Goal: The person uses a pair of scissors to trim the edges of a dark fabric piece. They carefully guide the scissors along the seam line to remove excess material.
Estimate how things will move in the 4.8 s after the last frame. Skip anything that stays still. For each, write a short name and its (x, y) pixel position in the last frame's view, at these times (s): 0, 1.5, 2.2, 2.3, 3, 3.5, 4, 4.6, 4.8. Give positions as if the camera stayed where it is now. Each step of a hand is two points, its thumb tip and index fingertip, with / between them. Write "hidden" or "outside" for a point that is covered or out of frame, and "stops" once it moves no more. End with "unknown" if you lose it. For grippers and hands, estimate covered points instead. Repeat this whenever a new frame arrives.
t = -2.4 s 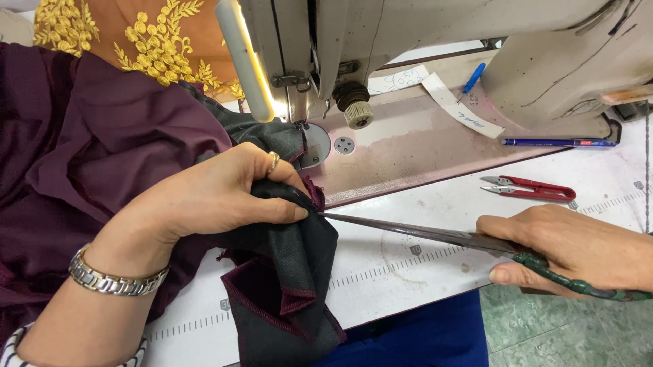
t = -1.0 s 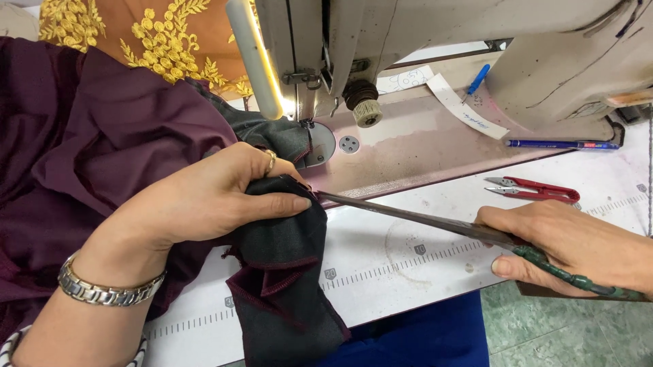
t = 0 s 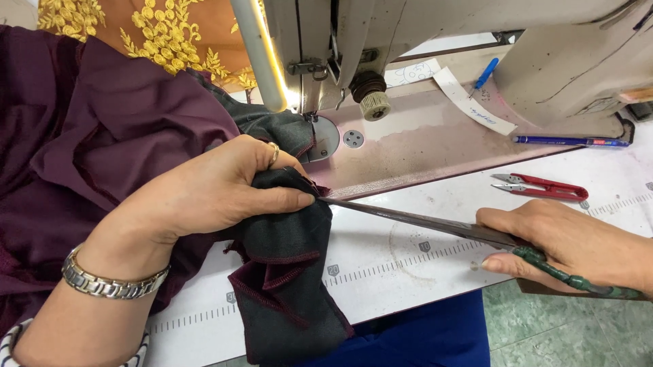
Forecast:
large scissors with green-wrapped handles: (490, 236) (503, 231) (296, 269) (282, 266) (434, 203) (487, 218) stops
maroon garment with dark lining: (143, 155) (164, 145) (107, 163) (91, 160) (140, 131) (131, 137) (125, 145) stops
left hand: (311, 200)/(309, 215) (331, 210)/(327, 206) (281, 241)/(303, 237) (265, 229)/(287, 224) (324, 186)/(316, 187) (310, 199)/(315, 186) (308, 187)/(316, 170) stops
right hand: (479, 265)/(504, 253) (492, 259)/(521, 252) (347, 301)/(344, 282) (328, 298)/(339, 280) (439, 236)/(457, 220) (481, 242)/(505, 238) (481, 244)/(499, 242) (474, 244)/(500, 237) (473, 243)/(498, 236)

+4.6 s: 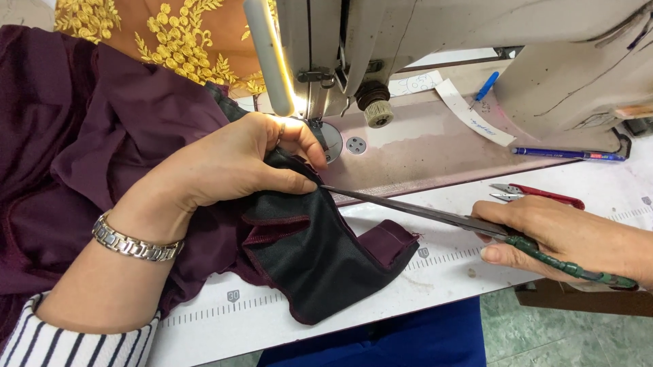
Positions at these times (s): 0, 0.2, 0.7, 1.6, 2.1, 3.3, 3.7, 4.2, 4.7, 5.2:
large scissors with green-wrapped handles: (487, 228) (486, 228) (491, 232) (490, 235) (490, 235) (496, 237) (505, 240) (502, 237) stops
maroon garment with dark lining: (143, 149) (144, 148) (146, 149) (153, 145) (156, 148) (157, 149) (160, 147) (159, 148) (163, 150) (165, 151)
left hand: (315, 189)/(323, 172) (315, 189)/(324, 173) (312, 186)/(322, 170) (313, 184)/(322, 168) (324, 210)/(316, 207) (319, 197)/(324, 200) (317, 192)/(323, 195) (319, 183)/(322, 188) (332, 207)/(324, 204) (329, 205)/(324, 204)
right hand: (475, 253)/(500, 247) (473, 252)/(497, 246) (486, 256)/(509, 252) (482, 262)/(507, 254) (478, 263)/(502, 251) (485, 264)/(512, 256) (500, 270)/(519, 257) (493, 264)/(514, 254) stops

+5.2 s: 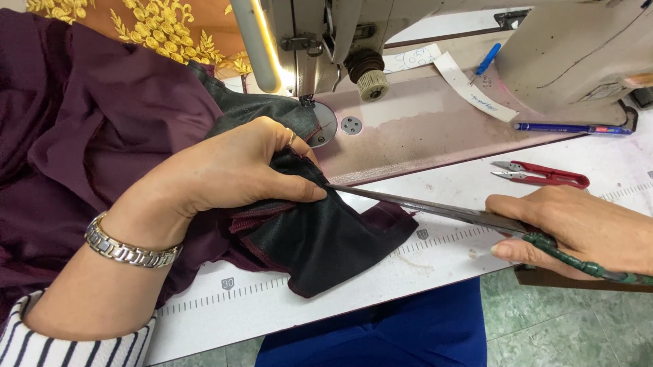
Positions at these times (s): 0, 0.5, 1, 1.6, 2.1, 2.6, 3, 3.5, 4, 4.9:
large scissors with green-wrapped handles: (500, 222) (507, 223) (507, 224) (513, 222) (514, 225) (511, 218) (507, 216) (508, 219) (513, 215) (508, 220)
left hand: (323, 195)/(318, 193) (322, 193)/(320, 193) (321, 195)/(324, 196) (320, 196)/(323, 196) (323, 202)/(321, 202) (316, 184)/(328, 181) (338, 193)/(323, 200) (332, 200)/(325, 204) (324, 201)/(323, 203) (323, 201)/(326, 201)
right hand: (490, 251)/(515, 240) (505, 254)/(522, 241) (502, 254)/(517, 239) (511, 251)/(524, 238) (510, 257)/(525, 239) (504, 246)/(528, 233) (501, 245)/(527, 232) (502, 247)/(523, 235) (512, 247)/(527, 233) (503, 253)/(519, 234)

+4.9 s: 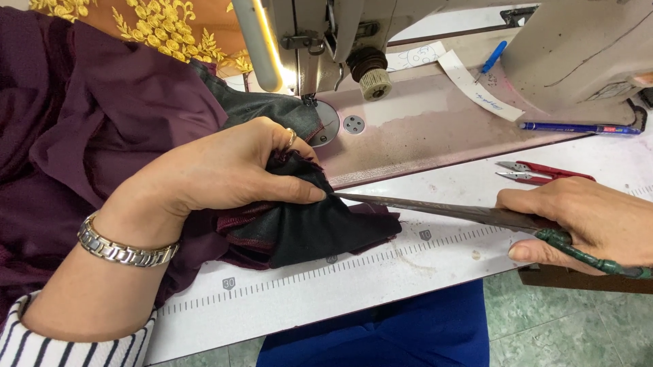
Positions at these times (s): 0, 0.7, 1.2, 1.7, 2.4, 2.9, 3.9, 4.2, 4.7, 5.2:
large scissors with green-wrapped handles: (510, 219) (513, 204) (513, 207) (506, 212) (491, 214) (489, 213) (499, 214) stops
maroon garment with dark lining: (143, 144) (131, 142) (131, 144) (125, 138) (127, 145) stops
left hand: (322, 198)/(326, 199) (287, 197)/(296, 187) (289, 237)/(317, 258) (306, 206)/(308, 193) (310, 195)/(309, 187) (311, 193)/(310, 188) (308, 190)/(306, 180) stops
right hand: (505, 252)/(521, 234) (509, 234)/(533, 220) (507, 238)/(526, 220) (499, 241)/(520, 228) (485, 246)/(504, 231) (485, 245)/(501, 228) (496, 248)/(509, 227) (493, 250)/(503, 227) (493, 249)/(505, 228) (487, 246)/(511, 233)

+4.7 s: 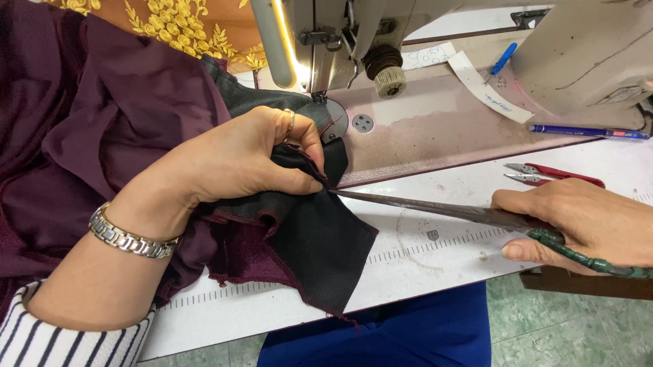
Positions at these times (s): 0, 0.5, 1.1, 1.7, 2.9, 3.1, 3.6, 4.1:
left hand: (319, 188)/(318, 174) (317, 190)/(317, 177) (315, 189)/(318, 181) (331, 217)/(342, 176) (331, 201)/(316, 201) (331, 200)/(318, 199) (332, 200)/(324, 199) (329, 198)/(328, 199)
right hand: (501, 252)/(513, 231) (495, 249)/(519, 236) (513, 258)/(518, 234) (505, 255)/(521, 234) (511, 256)/(520, 236) (510, 258)/(519, 238) (501, 252)/(524, 236) (512, 258)/(519, 235)

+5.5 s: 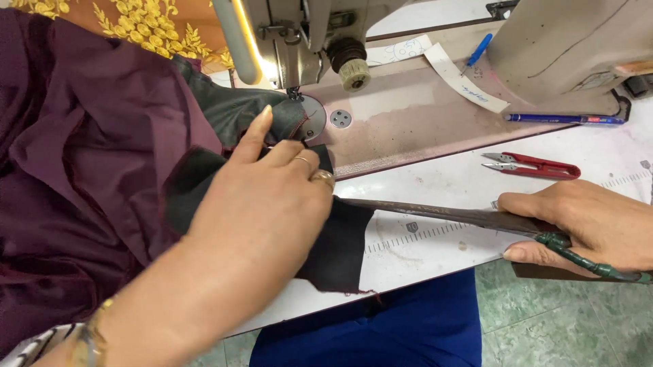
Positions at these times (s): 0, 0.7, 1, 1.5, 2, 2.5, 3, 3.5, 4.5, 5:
large scissors with green-wrapped handles: (508, 222) (499, 210) (498, 212) (497, 211) (498, 211) (501, 208) stops
maroon garment with dark lining: (138, 151) (122, 151) (123, 151) (125, 152) (126, 152) (124, 152) (128, 149) stops
left hand: (302, 195)/(312, 191) (325, 203)/(322, 207) (326, 201)/(324, 203) (324, 201)/(324, 201) (323, 201)/(325, 201) (320, 199)/(322, 200) (321, 194)/(315, 198) (319, 193)/(318, 198) (316, 190)/(324, 194) (325, 211)/(326, 206)
right hand: (503, 252)/(519, 235) (492, 240)/(515, 226) (494, 242)/(511, 226) (495, 241)/(512, 226) (495, 241)/(510, 227) (500, 239)/(519, 225) (498, 242)/(514, 224) (496, 240)/(513, 224) (505, 248)/(515, 225) (502, 246)/(515, 224)

